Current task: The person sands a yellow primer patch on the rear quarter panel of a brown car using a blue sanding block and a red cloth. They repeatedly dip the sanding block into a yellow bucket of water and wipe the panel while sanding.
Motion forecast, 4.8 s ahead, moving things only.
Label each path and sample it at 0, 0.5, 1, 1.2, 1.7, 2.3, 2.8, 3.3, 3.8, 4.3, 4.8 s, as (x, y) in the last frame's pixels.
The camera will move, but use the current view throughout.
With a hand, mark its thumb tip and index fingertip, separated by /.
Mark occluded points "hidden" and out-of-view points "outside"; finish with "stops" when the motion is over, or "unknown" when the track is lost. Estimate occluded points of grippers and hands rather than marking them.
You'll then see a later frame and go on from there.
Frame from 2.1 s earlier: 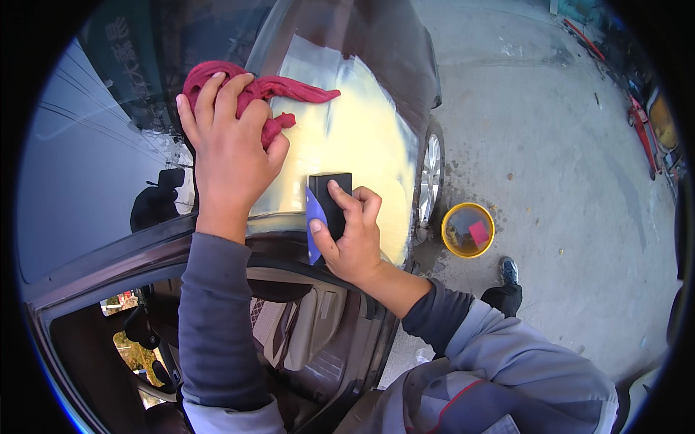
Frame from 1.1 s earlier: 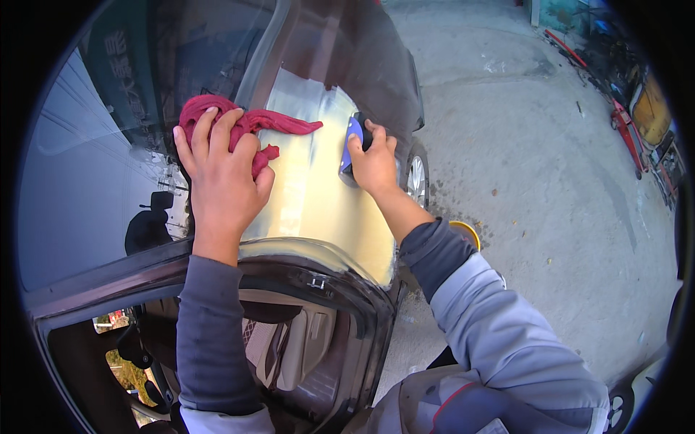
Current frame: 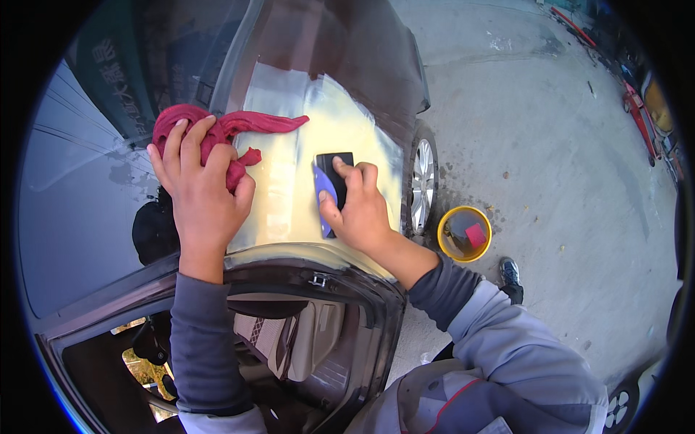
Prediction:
red cloth: (212, 135) (203, 131) (203, 130) (199, 131) (201, 136) (210, 134) (210, 146) (342, 216) (456, 230) hidden hidden
black and white sanding block: (336, 184) (366, 146) (331, 266) (335, 288) (314, 167) (329, 299) (425, 251) (473, 195) (502, 191) (448, 244) (496, 325)
blue perforated sandpaper disc: (324, 197) (357, 159) (330, 288) (334, 309) (318, 198) (330, 322) (425, 251) (474, 196) (506, 197) (450, 266) (492, 340)
left hand: (231, 172)/(228, 157) (229, 168)/(225, 153) (230, 167)/(224, 154) (229, 167)/(224, 154) (231, 170)/(226, 155) (229, 171)/(226, 155) (230, 173)/(225, 160) (385, 202)/(377, 194) (450, 229)/(452, 234) (453, 263)/(450, 248) (470, 358)/(469, 338)
right hand: (325, 188)/(342, 154) (358, 152)/(379, 132) (338, 287)/(335, 241) (344, 307)/(339, 265) (320, 207)/(333, 125) (342, 319)/(326, 268) (440, 233)/(401, 240) (480, 175)/(454, 189) (498, 185)/(494, 186) (475, 269)/(434, 228) (493, 315)/(480, 321)

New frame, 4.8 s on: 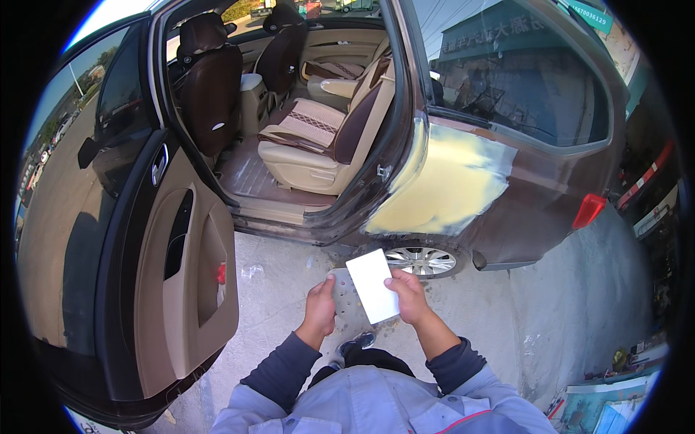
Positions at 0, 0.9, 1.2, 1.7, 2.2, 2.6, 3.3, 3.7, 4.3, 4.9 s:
red cloth: hidden hidden hidden (381, 288) (381, 288) (383, 294) (431, 235) (496, 122) (483, 113) (476, 116)
black and white sanding block: (374, 285) (371, 292) (379, 284) (363, 290) (328, 319) (322, 326) (367, 293) (408, 283) (453, 191) (434, 177)
blue perforated sandpaper disc: (343, 295) (347, 293) (397, 274) (371, 287) (338, 325) (332, 332) (378, 299) (422, 286) (461, 190) (437, 170)
left hand: (331, 278)/(344, 277) (358, 290)/(359, 284) (365, 278)/(369, 274) (373, 291)/(364, 295) (333, 316)/(335, 320) (328, 323)/(327, 327) (371, 284)/(369, 284) (418, 274)/(408, 272) (467, 193)/(440, 197) (451, 175)/(427, 177)
right hand: (384, 280)/(376, 273) (380, 293)/(382, 269) (394, 277)/(397, 262) (370, 306)/(377, 284) (375, 310)/(379, 301) (387, 305)/(390, 298) (443, 229)/(438, 222) (491, 129)/(516, 96) (495, 123)/(486, 118) (484, 140)/(475, 124)

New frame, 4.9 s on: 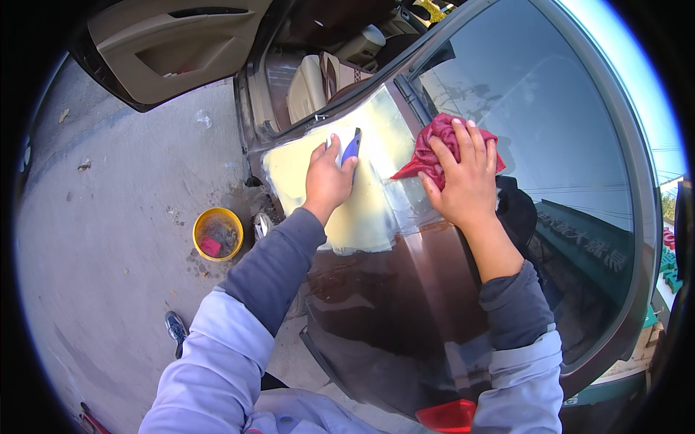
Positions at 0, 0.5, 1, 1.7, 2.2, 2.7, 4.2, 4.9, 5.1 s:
black and white sanding block: (341, 152) (335, 150) (347, 171) (349, 171) (367, 197) (358, 176) (379, 237) (392, 246) (373, 213)
blue perforated sandpaper disc: (352, 152) (344, 151) (358, 179) (358, 182) (373, 215) (368, 186) (388, 254) (400, 264) (385, 227)
left hand: (358, 174)/(336, 146) (353, 174)/(332, 148) (357, 198)/(344, 165) (357, 207)/(350, 173) (362, 239)/(368, 208) (367, 222)/(364, 187) (378, 261)/(378, 225) (386, 266)/(392, 233) (377, 247)/(371, 212)

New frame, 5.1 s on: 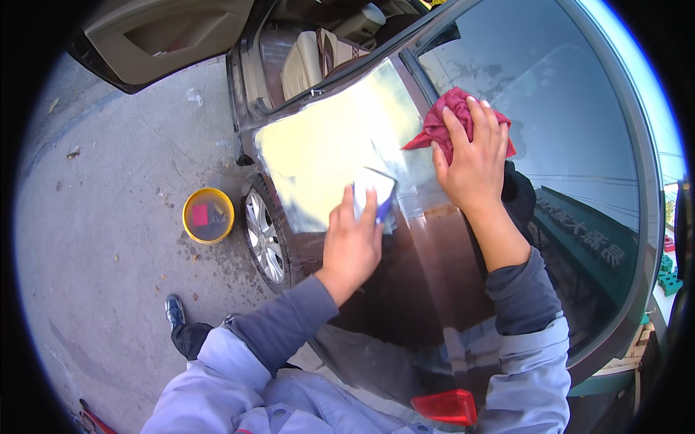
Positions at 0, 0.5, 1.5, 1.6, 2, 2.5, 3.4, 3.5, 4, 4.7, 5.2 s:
red cloth: (454, 123) (454, 121) (456, 127) (454, 128) (459, 129) (458, 130) (459, 129) (459, 128) (453, 123) (396, 74) (387, 79)
black and white sanding block: (372, 193) (378, 232) (331, 169) (299, 141) (307, 153) (295, 130) (288, 124) (328, 129) (337, 126) (338, 131) (305, 124)
blue perforated sandpaper disc: (384, 208) (389, 248) (341, 175) (309, 142) (319, 156) (305, 130) (298, 125) (340, 134) (348, 137) (351, 141) (315, 128)
left hand: (375, 229)/(370, 192) (375, 249)/(376, 213) (340, 190)/(319, 161) (318, 158)/(296, 140) (324, 173)/(301, 151) (314, 147)/(295, 131) (309, 134)/(293, 124) (327, 143)/(308, 121) (340, 150)/(324, 121) (337, 148)/(319, 120) (324, 141)/(304, 119)
right hand: (440, 145)/(447, 108) (439, 145)/(445, 109) (445, 150)/(449, 115) (446, 151)/(450, 116) (449, 153)/(452, 116) (450, 154)/(453, 117) (452, 155)/(455, 117) (451, 155)/(454, 116) (448, 152)/(442, 120) (396, 98)/(384, 80) (392, 107)/(380, 91)

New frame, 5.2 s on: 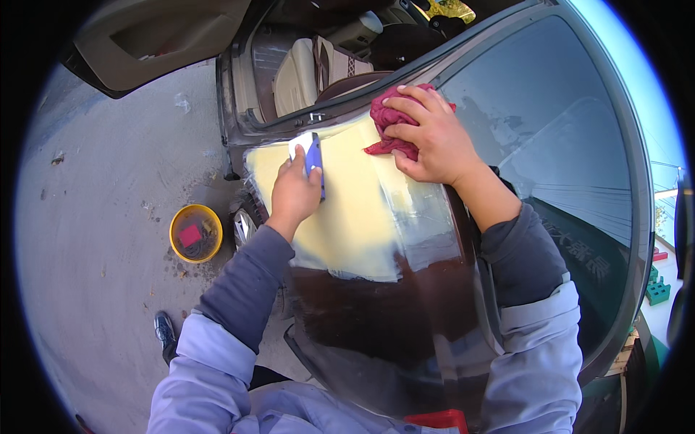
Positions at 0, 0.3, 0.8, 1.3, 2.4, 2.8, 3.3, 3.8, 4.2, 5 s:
red cloth: (400, 119) (400, 114) (396, 114) (395, 114) (391, 112) (412, 155) (440, 194) (436, 187) (429, 186) (428, 196)
black and white sanding block: (304, 155) (325, 170) (296, 153) (273, 154) (366, 225) (370, 254) (367, 248) (364, 237) (363, 243) (354, 244)
blue perforated sandpaper disc: (314, 159) (336, 179) (305, 162) (282, 159) (374, 247) (376, 274) (375, 267) (374, 252) (373, 256) (360, 258)
left hand: (324, 175)/(303, 149) (329, 183)/(312, 151) (313, 170)/(295, 146) (291, 163)/(273, 148) (360, 241)/(358, 201) (366, 271)/(369, 235) (367, 266)/(366, 231) (368, 263)/(362, 228) (369, 259)/(358, 224) (359, 259)/(347, 224)
right hand: (402, 151)/(391, 132) (397, 154)/(391, 134) (394, 150)/(388, 132) (394, 150)/(387, 132) (390, 142)/(387, 121) (406, 181)/(409, 156) (432, 217)/(444, 201) (428, 210)/(439, 190) (420, 216)/(414, 197) (413, 232)/(407, 220)

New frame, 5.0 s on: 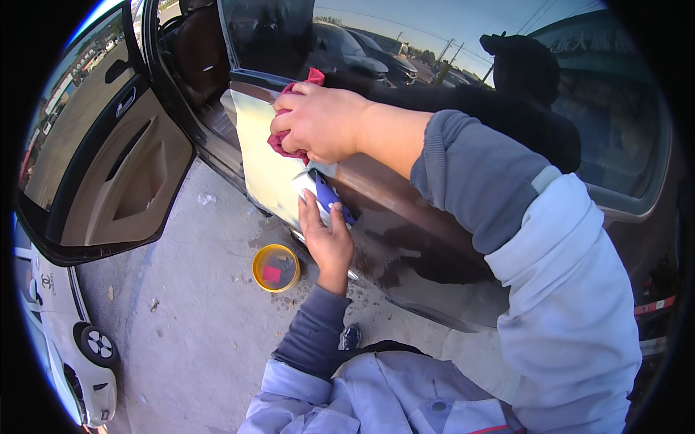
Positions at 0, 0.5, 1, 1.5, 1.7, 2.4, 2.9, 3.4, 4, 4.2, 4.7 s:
red cloth: (293, 122) (292, 124) (293, 123) (292, 116) (290, 115) (293, 112) (294, 111) (303, 117) (299, 123) (298, 117) (308, 117)
black and white sanding block: (314, 193) (284, 181) (269, 161) (311, 181) (280, 165) (308, 185) (287, 183) (273, 187) (274, 195) (323, 210) (316, 209)
blue perforated sandpaper disc: (329, 199) (293, 184) (277, 164) (328, 186) (291, 168) (326, 189) (298, 183) (280, 184) (281, 191) (335, 210) (326, 209)
left hand: (326, 200)/(296, 185) (303, 190)/(278, 179) (294, 174)/(266, 164) (327, 191)/(298, 170) (307, 181)/(281, 165) (322, 195)/(296, 174) (305, 193)/(280, 179) (294, 192)/(274, 185) (299, 200)/(281, 197) (335, 214)/(308, 205) (322, 210)/(297, 204)
right hand: (313, 152)/(299, 150) (313, 154)/(296, 147) (311, 154)/(293, 146) (302, 138)/(284, 130) (301, 138)/(285, 128) (309, 144)/(290, 131) (308, 142)/(293, 132) (320, 143)/(304, 131) (317, 132)/(294, 125) (321, 129)/(300, 119) (331, 135)/(303, 118)

